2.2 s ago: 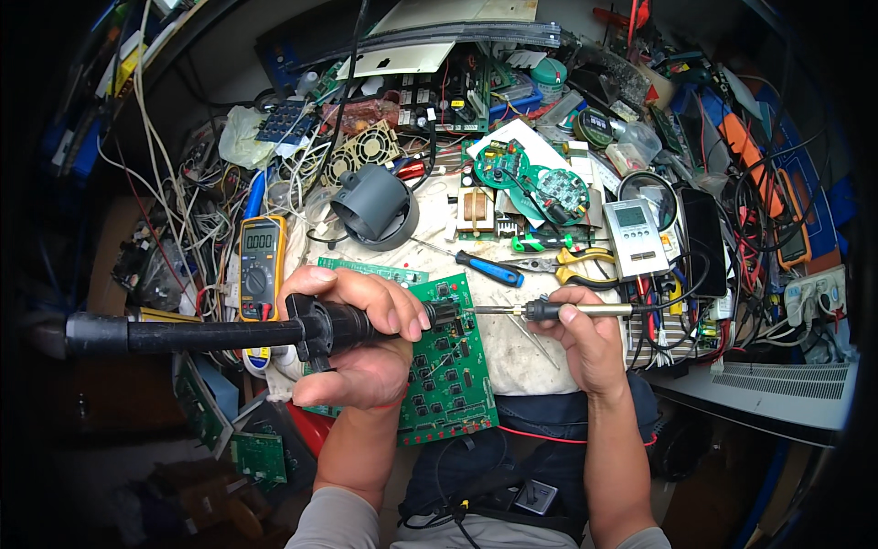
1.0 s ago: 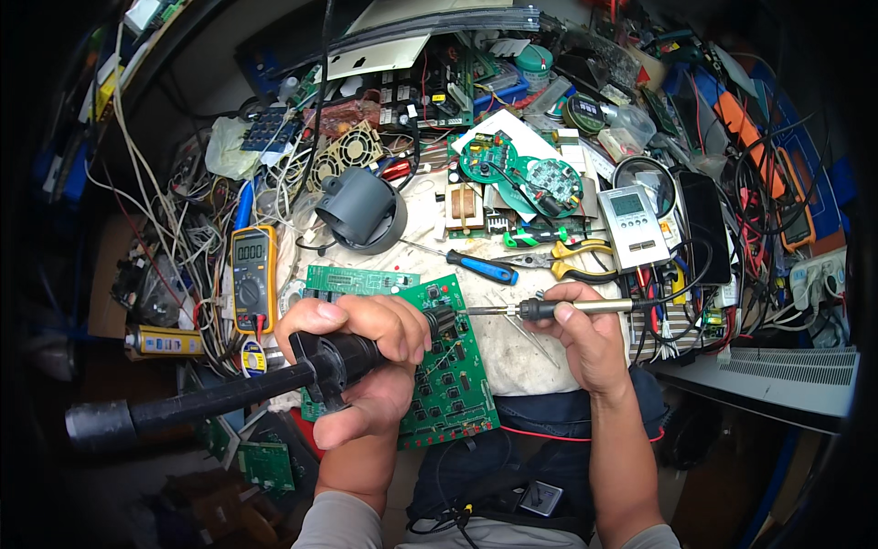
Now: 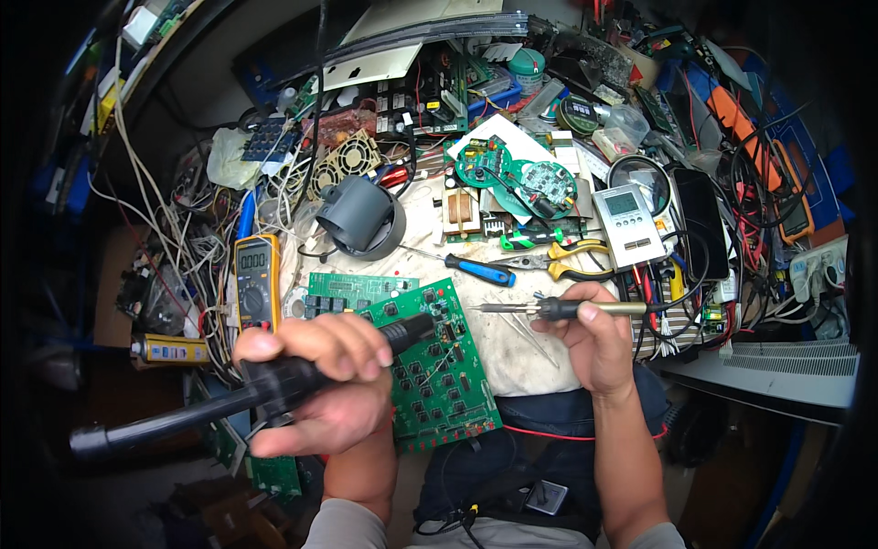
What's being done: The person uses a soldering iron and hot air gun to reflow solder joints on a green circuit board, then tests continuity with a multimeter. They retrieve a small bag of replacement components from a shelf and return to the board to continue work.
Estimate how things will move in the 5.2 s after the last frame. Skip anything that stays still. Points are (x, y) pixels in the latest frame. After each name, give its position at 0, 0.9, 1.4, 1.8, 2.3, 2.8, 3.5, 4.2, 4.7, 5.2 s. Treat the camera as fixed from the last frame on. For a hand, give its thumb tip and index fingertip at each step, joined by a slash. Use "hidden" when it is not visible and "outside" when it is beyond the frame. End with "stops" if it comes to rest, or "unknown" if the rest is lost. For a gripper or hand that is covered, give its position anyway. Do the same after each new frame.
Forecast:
soldering iron: (565, 309) (529, 464) (466, 530) (466, 502) (576, 335) (550, 324) stops
black desoldering pump: (272, 386) (456, 494) (434, 518) (458, 509) (386, 435) (237, 417) (249, 375) (254, 369) (255, 366) (269, 364)
left hand: (248, 476)/(252, 337) (451, 480)/(437, 475) (479, 527)/(474, 521) (505, 516)/(508, 502) (418, 446)/(384, 435) (215, 466)/(244, 368) (215, 429)/(241, 311) (225, 418)/(258, 312) (232, 422)/(258, 313) (263, 434)/(279, 307)
right hand: (582, 306)/(563, 296) (555, 489)/(529, 443) outside (472, 535)/(457, 501) (596, 335)/(573, 316) (560, 326)/(544, 307) stops

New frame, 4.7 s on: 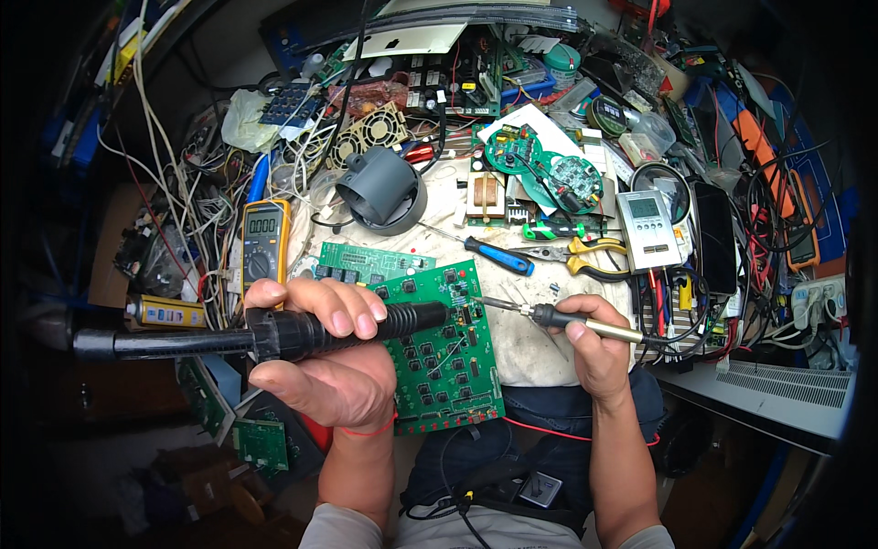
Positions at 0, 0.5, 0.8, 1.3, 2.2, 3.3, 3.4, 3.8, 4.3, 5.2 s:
soldering iron: (560, 318) (559, 316) (558, 316) (558, 316) (558, 317) (557, 320) (556, 319) (556, 319) (653, 361) (452, 503)
black desoldering pump: (268, 335) (285, 333) (302, 334) (306, 340) (318, 347) (356, 385) (358, 390) (363, 396) (251, 484) (438, 503)
left hand: (238, 395)/(275, 277) (275, 411)/(298, 272) (299, 450)/(319, 269) (292, 448)/(310, 283) (314, 454)/(333, 285) (377, 499)/(369, 336) (383, 499)/(370, 339) (380, 492)/(376, 334) (245, 538)/(256, 439) (493, 508)/(492, 502)
right hand: (568, 326)/(557, 306) (570, 321)/(557, 303) (569, 319)/(557, 303) (569, 320)/(557, 304) (570, 322)/(558, 306) (562, 324)/(551, 308) (562, 323)/(551, 307) (562, 322)/(551, 305) (684, 369)/(658, 343) (455, 538)/(438, 502)

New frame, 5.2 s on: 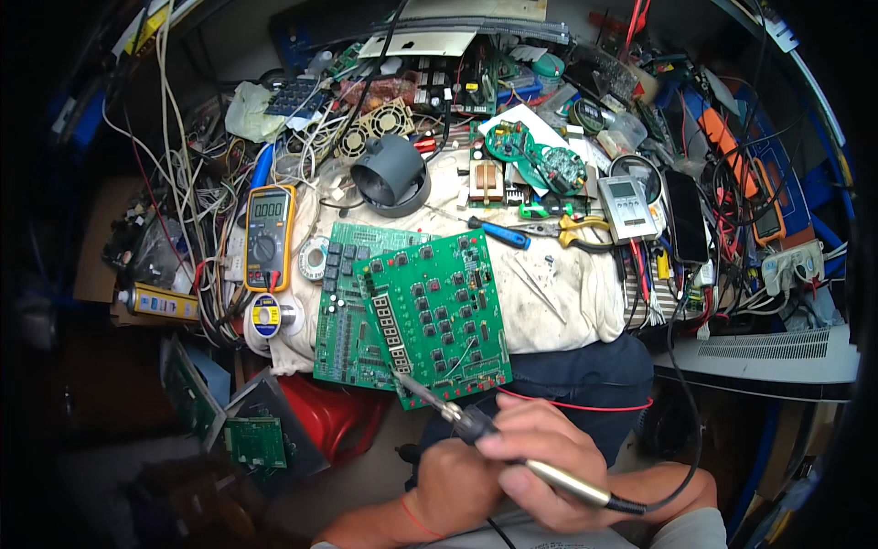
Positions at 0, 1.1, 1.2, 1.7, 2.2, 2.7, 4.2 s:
soldering iron: (494, 442) (580, 333) (614, 322) (630, 321) (583, 309) (556, 312) (578, 310)
black desoldering pump: (460, 471) (444, 352) (504, 351) (392, 316) (341, 269) (373, 247) (437, 217)
green circuit board with buttons and digit display: (435, 317) (511, 308) (533, 298) (545, 303) stops
roll of clear tape: hidden (462, 278) (462, 278) (462, 278) (462, 278) (462, 278) (436, 210)
left hand: (514, 470)/(514, 461) (496, 366)/(481, 339) (541, 364)/(533, 334) (436, 315)/(421, 304) (399, 256)/(371, 233) (414, 252)/(376, 213) (437, 238)/(410, 208)
right hand: (500, 481)/(481, 442) (523, 404)/(566, 348) (555, 380)/(597, 328) (602, 341)/(615, 319) (583, 327)/(580, 287) (556, 328)/(554, 295) (570, 325)/(571, 294)

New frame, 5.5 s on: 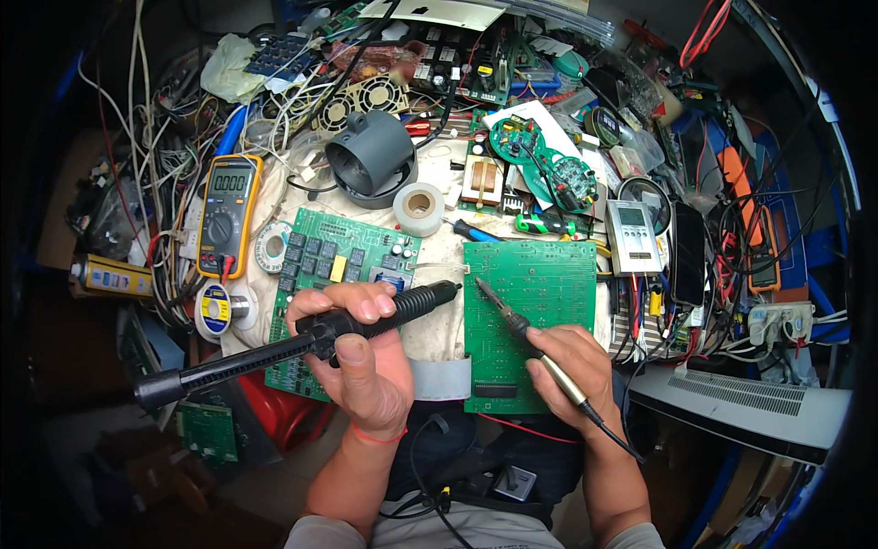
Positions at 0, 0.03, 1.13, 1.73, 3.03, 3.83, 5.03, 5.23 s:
soldering iron: (530, 343) (529, 343) (530, 340) (530, 339) (623, 387) (521, 485) (625, 369) (610, 370)
black desoldering pump: (316, 336) (316, 336) (330, 327) (334, 319) (243, 459) (431, 490) (380, 407) (383, 404)
left hand: (343, 351)/(317, 291) (343, 350)/(318, 293) (358, 354)/(336, 286) (351, 345)/(349, 285) (280, 514)/(244, 404) (418, 471)/(420, 469) (415, 417)/(390, 414) (420, 409)/(402, 400)
right hand: (531, 362)/(531, 332) (531, 362)/(531, 332) (534, 363)/(532, 333) (533, 365)/(531, 334) (629, 407)/(625, 355) (545, 511)/(530, 468) (594, 375)/(600, 367) (577, 379)/(585, 376)

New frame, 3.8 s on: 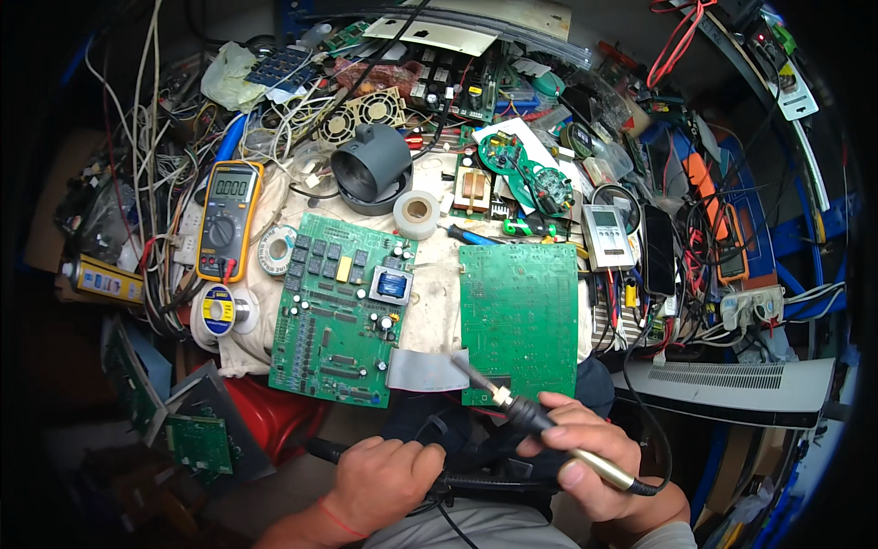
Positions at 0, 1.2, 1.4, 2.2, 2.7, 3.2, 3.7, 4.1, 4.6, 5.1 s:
soldering iron: (546, 428) (614, 348) (603, 351) (522, 382) (564, 355) (627, 318) (717, 180) (656, 105) (616, 109) (646, 118)
black desoldering pump: (439, 480) (386, 403) (390, 400) (363, 431) (266, 392) (278, 386) (299, 388) (255, 395) (257, 388) (261, 388)
green circuit board with buttons and digit display: (519, 324) (519, 324) (517, 323) (431, 333) (365, 322) (371, 327) (389, 329) (350, 332) stops
left hand: (425, 462)/(427, 460) (418, 410)/(393, 409) (423, 402)/(405, 394) (429, 457)/(381, 426) (317, 399)/(283, 391) (331, 401)/(296, 391) (350, 403)/(314, 388) (304, 401)/(273, 401) (308, 400)/(277, 393) (303, 393)/(280, 390)
right hand: (559, 474)/(541, 432) (580, 362)/(585, 353) (565, 367)/(572, 362) (445, 433)/(462, 429) (482, 394)/(498, 384) (632, 352)/(585, 300) (713, 178)/(693, 175) (651, 98)/(636, 113) (629, 119)/(610, 127) (471, 369)/(465, 351)

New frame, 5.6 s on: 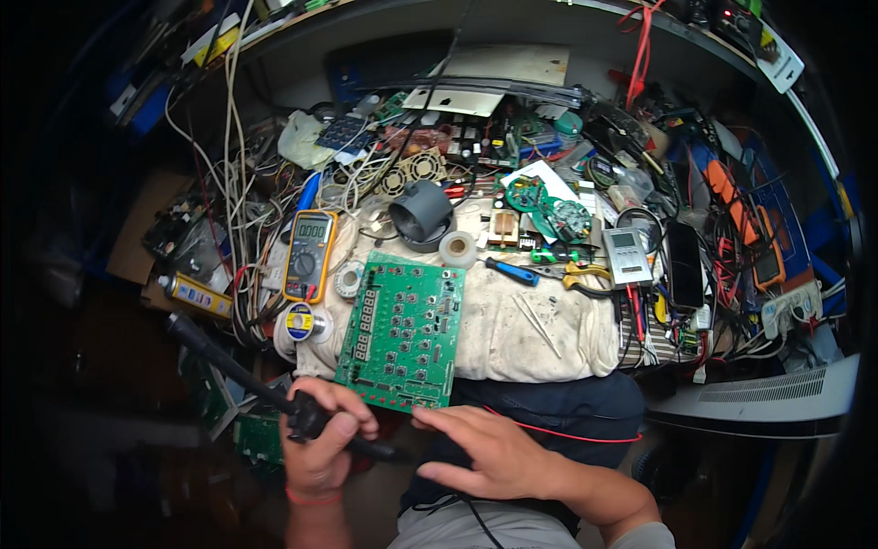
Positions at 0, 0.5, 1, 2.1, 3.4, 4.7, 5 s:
black desoldering pump: (295, 410) (512, 260) (496, 256) stops
green circuit board with buttons and digit display: (405, 336) (406, 338) (407, 337) (444, 345) stops
red and black multimeter test leads: (565, 435) (565, 435) (565, 435) (565, 435) (540, 422) (489, 476) (556, 474)
left hand: (352, 420)/(325, 401) (363, 351)/(333, 325) (377, 363)/(349, 336) (417, 378)/(413, 353) (336, 415)/(361, 434) (413, 499)/(423, 488) (285, 303)/(298, 321)
right hand: (428, 470)/(421, 410) (530, 325)/(546, 286) (508, 341)/(515, 305) (482, 352)/(484, 313) (552, 426)/(553, 413) (676, 377)/(683, 344) (675, 410)/(657, 379)

